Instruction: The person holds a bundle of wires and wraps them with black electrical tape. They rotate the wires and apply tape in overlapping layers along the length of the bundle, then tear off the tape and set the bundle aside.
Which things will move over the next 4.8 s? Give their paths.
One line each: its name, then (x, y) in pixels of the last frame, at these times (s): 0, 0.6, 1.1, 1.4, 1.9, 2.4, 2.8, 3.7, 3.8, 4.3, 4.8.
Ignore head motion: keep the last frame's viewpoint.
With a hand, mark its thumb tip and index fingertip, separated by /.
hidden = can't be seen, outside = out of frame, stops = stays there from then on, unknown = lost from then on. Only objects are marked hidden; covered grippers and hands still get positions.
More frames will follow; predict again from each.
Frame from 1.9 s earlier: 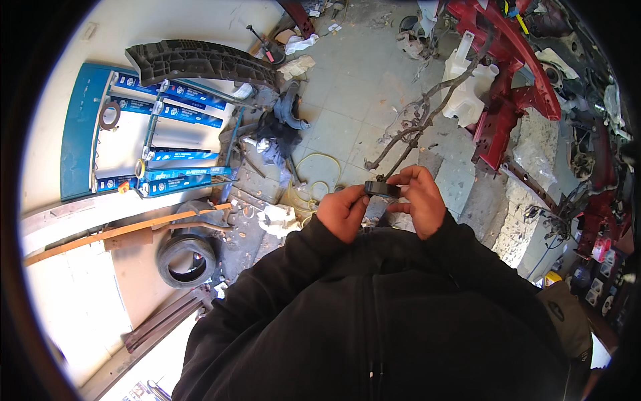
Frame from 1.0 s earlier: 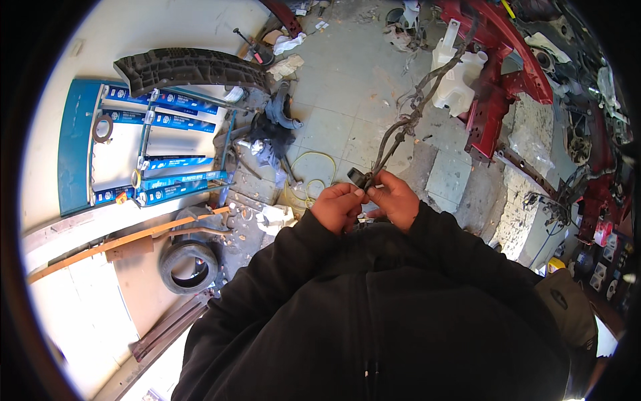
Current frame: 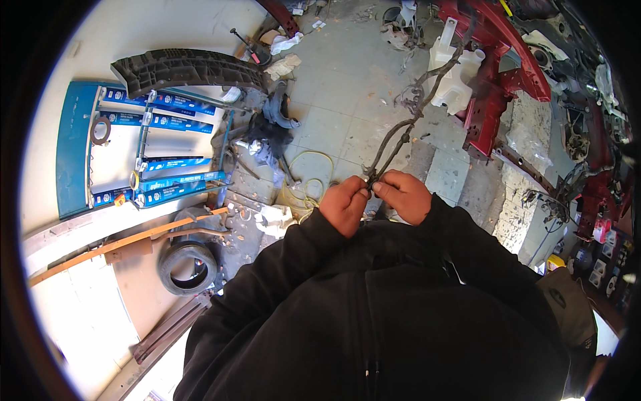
black electrical tape roll: (361, 175) (353, 175) (346, 170) (362, 183) (379, 196) (387, 183) (420, 158) (451, 118) (454, 118) (480, 127) (503, 134)
black wiring harness: (411, 122) (406, 118) (408, 117) (407, 117) (411, 121) (410, 118) (392, 98) (416, 130) (417, 130) (465, 123) (488, 122)
left hand: (364, 191)/(364, 193) (360, 189)/(367, 200) (358, 186)/(363, 193) (355, 186)/(359, 175) (369, 180)/(365, 188) (369, 167)/(358, 168) (344, 145)/(336, 152) (348, 197)/(359, 171) (350, 198)/(363, 166) (384, 168)/(404, 152) (410, 141)/(426, 129)
right hand: (377, 190)/(378, 192) (367, 185)/(360, 175) (365, 174)/(361, 159) (370, 190)/(376, 184) (376, 181)/(378, 194) (375, 204)/(381, 202) (406, 156)/(399, 158) (438, 115)/(435, 116) (443, 112)/(442, 116) (480, 118)/(469, 118) (504, 128)/(494, 123)

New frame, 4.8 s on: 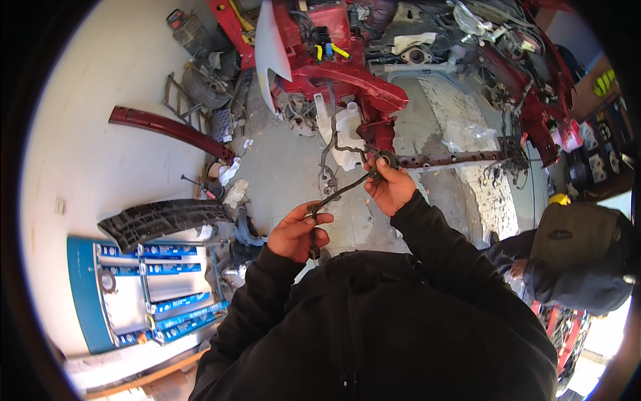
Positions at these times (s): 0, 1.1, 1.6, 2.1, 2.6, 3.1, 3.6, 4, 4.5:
black electrical tape roll: (386, 162) (347, 198) (353, 191) (330, 183) (321, 203) (308, 219) (296, 185) (261, 184) (293, 162)
black wiring harness: (363, 165) (326, 159) (326, 174) (294, 169) (281, 158) (280, 162) (256, 155) (254, 156) (280, 169)
left hand: (309, 221)/(319, 205) (333, 171)/(334, 175) (291, 193)/(293, 182) (305, 186)/(308, 187) (281, 176)/(286, 171) (274, 175)/(282, 170) (235, 161)/(247, 172) (212, 170)/(227, 173) (252, 216)/(255, 206)
right hand: (382, 158)/(374, 160) (332, 207)/(337, 208) (348, 190)/(342, 195) (328, 181)/(316, 190) (308, 219)/(313, 214) (300, 236)/(299, 224) (281, 195)/(282, 188) (249, 193)/(251, 191) (282, 165)/(284, 169)

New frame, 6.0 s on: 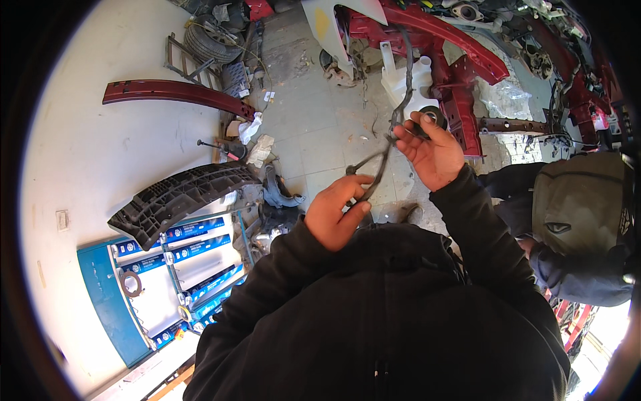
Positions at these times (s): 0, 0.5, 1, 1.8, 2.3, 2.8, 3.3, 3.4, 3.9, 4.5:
black electrical tape roll: (432, 119) (410, 136) (397, 135) (423, 181) (405, 133) (377, 143) (403, 133) (417, 135) (428, 144) (430, 168)
black wiring harness: (389, 143) (372, 147) (371, 150) (361, 126) (352, 125) (370, 128) (386, 132) (391, 129) (399, 135) (379, 136)
left hand: (365, 204)/(360, 200) (344, 214)/(335, 211) (325, 213)/(323, 208) (351, 152)/(357, 165) (341, 145)/(350, 158) (302, 123)/(298, 124) (380, 175)/(385, 170) (386, 178)/(389, 175) (391, 178)/(395, 179) (379, 174)/(382, 178)
right hand: (421, 119)/(414, 120) (400, 138)/(395, 138) (386, 139)/(385, 142) (411, 183)/(420, 182) (390, 135)/(395, 137) (378, 132)/(365, 142) (399, 147)/(387, 132) (402, 150)/(394, 137) (408, 149)/(410, 155) (411, 175)/(417, 178)

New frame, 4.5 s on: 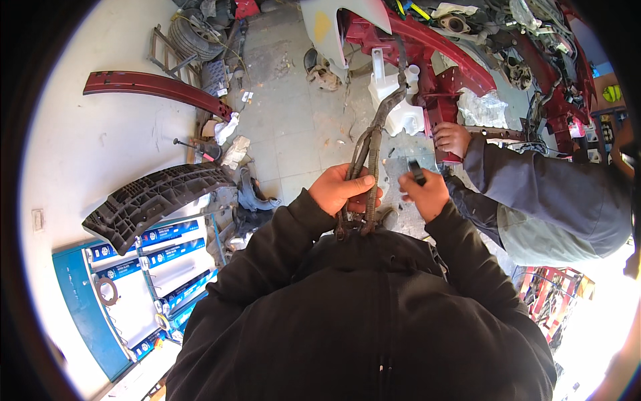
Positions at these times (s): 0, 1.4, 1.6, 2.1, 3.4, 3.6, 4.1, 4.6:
black electrical tape roll: (417, 172) (336, 190) (352, 193) (395, 212) (317, 187) (307, 171) (322, 136) (339, 190)
black wiring harness: (372, 140) (329, 165) (335, 172) (380, 177) (328, 145) (335, 136) (319, 174) (331, 158)
left hand: (370, 178)/(372, 181) (310, 221)/(316, 199) (320, 227)/(321, 205) (362, 237)/(357, 230) (313, 211)/(307, 208) (311, 210)/(305, 207) (311, 214)/(306, 204) (320, 216)/(322, 189)
right hand: (398, 179)/(403, 182) (321, 203)/(312, 201) (335, 209)/(330, 209) (379, 231)/(380, 233) (317, 197)/(318, 186) (314, 188)/(316, 178) (310, 162)/(325, 149) (321, 205)/(318, 209)

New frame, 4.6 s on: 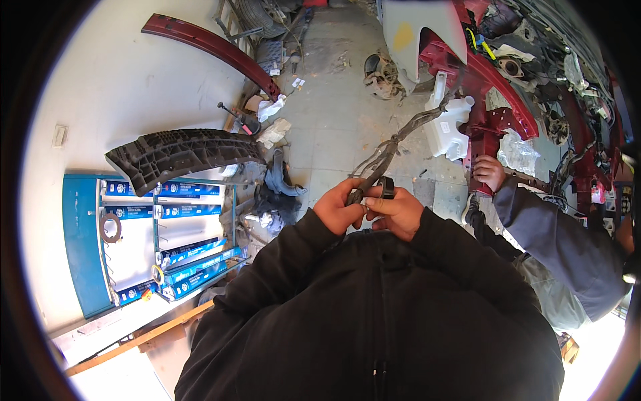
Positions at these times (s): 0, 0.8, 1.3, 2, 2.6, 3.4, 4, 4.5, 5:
black electrical tape roll: (386, 188) (389, 197) (406, 209) (412, 210) (400, 216) (392, 215) (399, 212) (395, 216) (388, 203)
black wiring harness: (386, 157) (395, 159) (408, 168) (385, 155) (391, 161) (394, 160) (400, 158) (396, 158) (391, 157)
left hand: (361, 208)/(368, 185) (362, 218)/(373, 182) (376, 230)/(378, 232) (353, 196)/(349, 191) (375, 216)/(383, 204) (375, 215)/(375, 209) (384, 219)/(386, 208) (377, 208)/(377, 205) (371, 199)/(371, 200)
right hand: (367, 198)/(361, 202) (371, 206)/(367, 210) (392, 223)/(393, 222) (397, 223)/(401, 218) (394, 225)/(402, 220) (400, 222)/(402, 219) (404, 225)/(406, 217) (386, 230)/(397, 226) (397, 211)/(396, 220)

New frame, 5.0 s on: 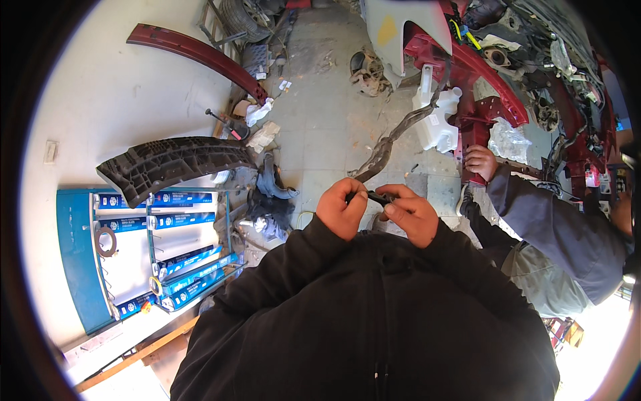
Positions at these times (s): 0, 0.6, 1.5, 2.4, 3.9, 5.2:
black electrical tape roll: (381, 198) (381, 210) (368, 218) (367, 223) (355, 182) (353, 191)
black wiring harness: (381, 152) (384, 156) (391, 161) (395, 161) (405, 137) (392, 163)
left hand: (363, 196)/(363, 197) (359, 203)/(357, 187) (361, 224)/(357, 196) (368, 203)/(355, 206) (352, 200)/(353, 204) (356, 209)/(365, 220)
right hand: (390, 207)/(390, 216) (383, 207)/(378, 209) (367, 202)/(365, 210) (363, 229)/(357, 214) (367, 199)/(379, 195) (368, 204)/(365, 194)

